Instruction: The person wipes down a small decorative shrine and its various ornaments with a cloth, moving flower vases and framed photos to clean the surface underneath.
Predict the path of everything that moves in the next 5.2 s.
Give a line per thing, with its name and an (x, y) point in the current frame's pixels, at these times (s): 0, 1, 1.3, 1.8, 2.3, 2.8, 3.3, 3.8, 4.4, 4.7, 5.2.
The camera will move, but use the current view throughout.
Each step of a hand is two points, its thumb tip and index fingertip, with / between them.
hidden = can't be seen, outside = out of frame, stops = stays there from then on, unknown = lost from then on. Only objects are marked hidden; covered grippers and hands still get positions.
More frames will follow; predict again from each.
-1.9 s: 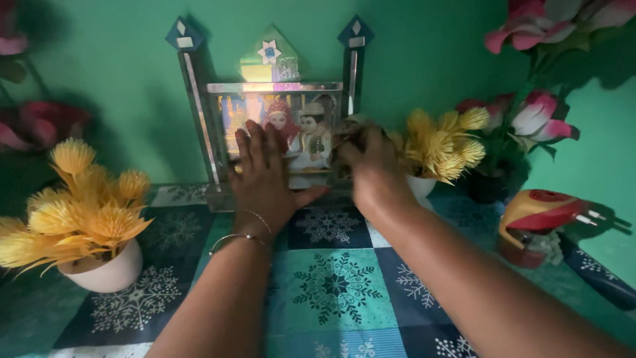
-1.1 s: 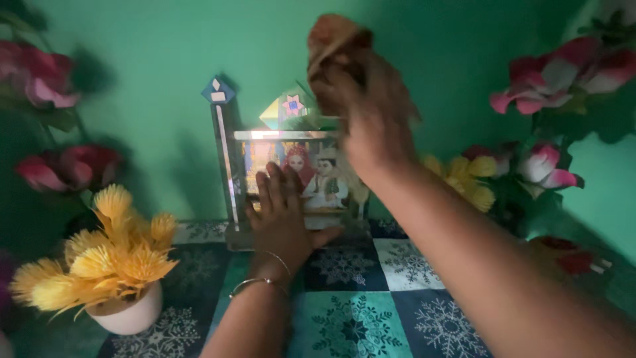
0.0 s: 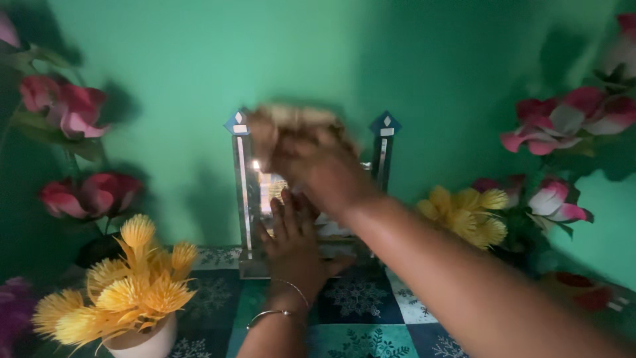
crumpled beige-brown cloth: (293, 131) (270, 144) (267, 138) (246, 161) (241, 134) (274, 139) (298, 124) (305, 141) (318, 154) (318, 145) (325, 190)
left hand: (352, 262)/(300, 196) (348, 252)/(319, 200) (347, 245)/(318, 196) (340, 251)/(310, 209) (346, 250)/(315, 198) (357, 258)/(308, 194) (356, 258)/(299, 191) (356, 261)/(306, 197) (354, 261)/(297, 191) (356, 262)/(299, 190) (354, 263)/(297, 199)
right hand: (277, 174)/(262, 153) (244, 189)/(230, 177) (259, 175)/(219, 157) (234, 211)/(222, 206) (228, 181)/(218, 171) (278, 178)/(261, 164) (299, 159)/(285, 130) (290, 180)/(288, 136) (315, 182)/(298, 168) (321, 181)/(293, 156) (338, 225)/(324, 208)

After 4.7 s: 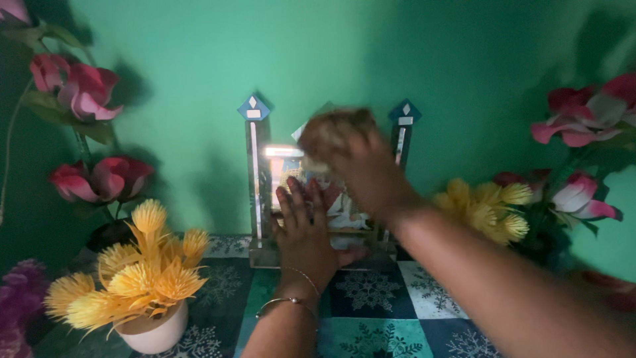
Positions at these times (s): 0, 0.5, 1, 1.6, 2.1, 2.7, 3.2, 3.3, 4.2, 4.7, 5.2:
crumpled beige-brown cloth: (333, 134) (337, 182) (330, 183) (327, 182) (335, 217) (364, 233) (371, 255) (366, 251) (363, 255) (298, 263) (309, 268)
left hand: (366, 254)/(310, 181) (364, 255)/(309, 190) (363, 256)/(303, 180) (365, 256)/(303, 178) (361, 256)/(308, 182) (358, 252)/(310, 174) (348, 235)/(318, 170) (356, 233)/(316, 174) (279, 224)/(268, 229) (279, 213)/(265, 233) (284, 223)/(263, 234)
right hand: (335, 171)/(307, 145) (349, 216)/(335, 199) (341, 213)/(330, 204) (327, 234)/(314, 214) (339, 229)/(327, 208) (355, 235)/(344, 219) (399, 272)/(375, 235) (391, 272)/(374, 239) (383, 281)/(371, 244) (282, 289)/(277, 267) (309, 297)/(297, 273)

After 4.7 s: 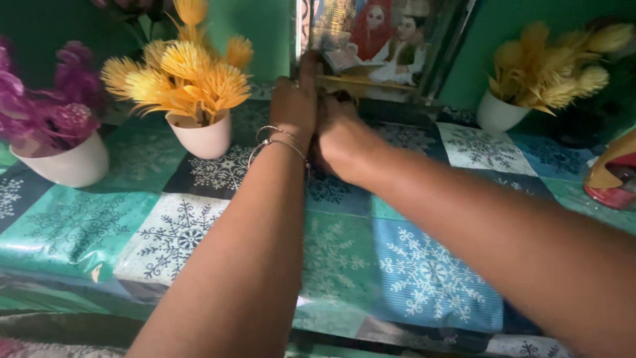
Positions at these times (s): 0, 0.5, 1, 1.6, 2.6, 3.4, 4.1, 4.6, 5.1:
crumpled beige-brown cloth: (330, 109) (341, 118) (417, 130) (417, 128) (408, 137) (409, 141) (393, 170) (392, 189) (392, 189)
yellow flowers in white pot: (189, 89) (189, 89) (189, 89) (189, 89) (240, 49) (215, 42) stops
left hand: (312, 58)/(294, 87) (317, 72)/(292, 87) (325, 85)/(288, 85) (208, 169)/(140, 156) (269, 85)/(225, 66) (235, 88)/(207, 65) (316, 89)/(283, 84) (313, 102)/(285, 89) (309, 96)/(296, 88)
right hand: (313, 132)/(308, 112) (339, 144)/(327, 122) (418, 153)/(413, 137) (416, 154)/(415, 139) (414, 156)/(415, 141) (412, 159)/(415, 138) (407, 148)/(392, 155) (423, 116)/(455, 90) (407, 124)/(413, 101)

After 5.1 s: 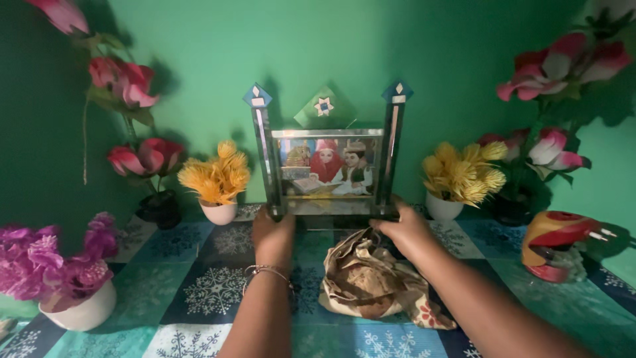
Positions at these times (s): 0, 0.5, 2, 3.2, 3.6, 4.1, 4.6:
crumpled beige-brown cloth: (374, 281) (374, 281) (374, 281) (350, 264) (348, 248) (351, 256) (366, 258)
yellow flowers in white pot: (217, 185) (217, 185) (228, 181) (241, 184) stops
left hand: (289, 211)/(279, 204) (293, 203)/(281, 207) (245, 208)/(209, 197) (195, 302)/(213, 287) (207, 318)/(205, 283) (211, 308)/(219, 294) (206, 319)/(211, 310)
right hand: (372, 223)/(375, 202) (381, 223)/(388, 203) (381, 222)/(390, 203) (329, 287)/(353, 248) (325, 261)/(346, 242) (341, 284)/(347, 279) (354, 278)/(375, 248)

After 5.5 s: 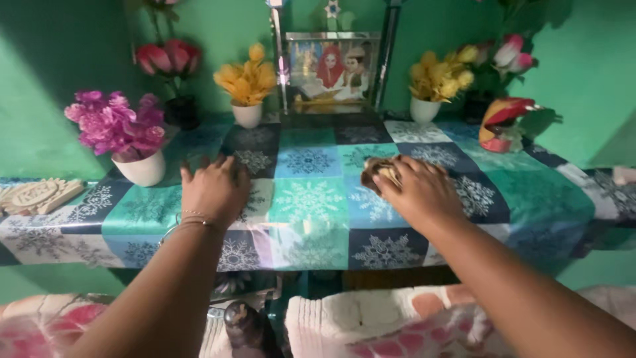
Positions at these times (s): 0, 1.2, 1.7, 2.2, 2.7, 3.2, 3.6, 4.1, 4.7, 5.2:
crumpled beige-brown cloth: (382, 175) (369, 187) (387, 186) (367, 187) (263, 189) (242, 182) (244, 184) (243, 181) (244, 190) (241, 192)
left hand: (242, 172)/(236, 166) (370, 159)/(356, 135) (374, 190)/(367, 164) (375, 197)/(349, 174) (268, 195)/(260, 180) (244, 188)/(245, 177) (239, 185)/(239, 173) (242, 185)/(241, 173) (236, 180)/(235, 168) (196, 177)/(203, 177)
right hand: (376, 179)/(394, 159) (373, 164)/(369, 157) (409, 170)/(406, 165) (410, 158)/(416, 175) (407, 163)/(412, 167) (406, 167)/(410, 167) (404, 171)/(410, 169) (401, 172)/(410, 171) (274, 183)/(276, 168) (287, 182)/(288, 169)

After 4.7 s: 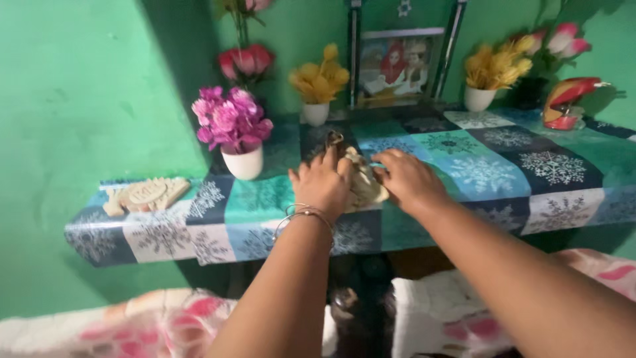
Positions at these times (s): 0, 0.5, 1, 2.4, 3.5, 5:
crumpled beige-brown cloth: (356, 174) (354, 176) (354, 176) (354, 176) (358, 141) (426, 131)
left hand: (345, 165)/(338, 156) (315, 162)/(313, 163) (324, 166)/(313, 167) (323, 170)/(316, 174) (333, 165)/(333, 146) (372, 156)/(354, 138)
right hand: (378, 169)/(376, 156) (392, 167)/(387, 156) (401, 160)/(395, 152) (361, 155)/(364, 138) (351, 164)/(352, 149) (413, 158)/(403, 142)

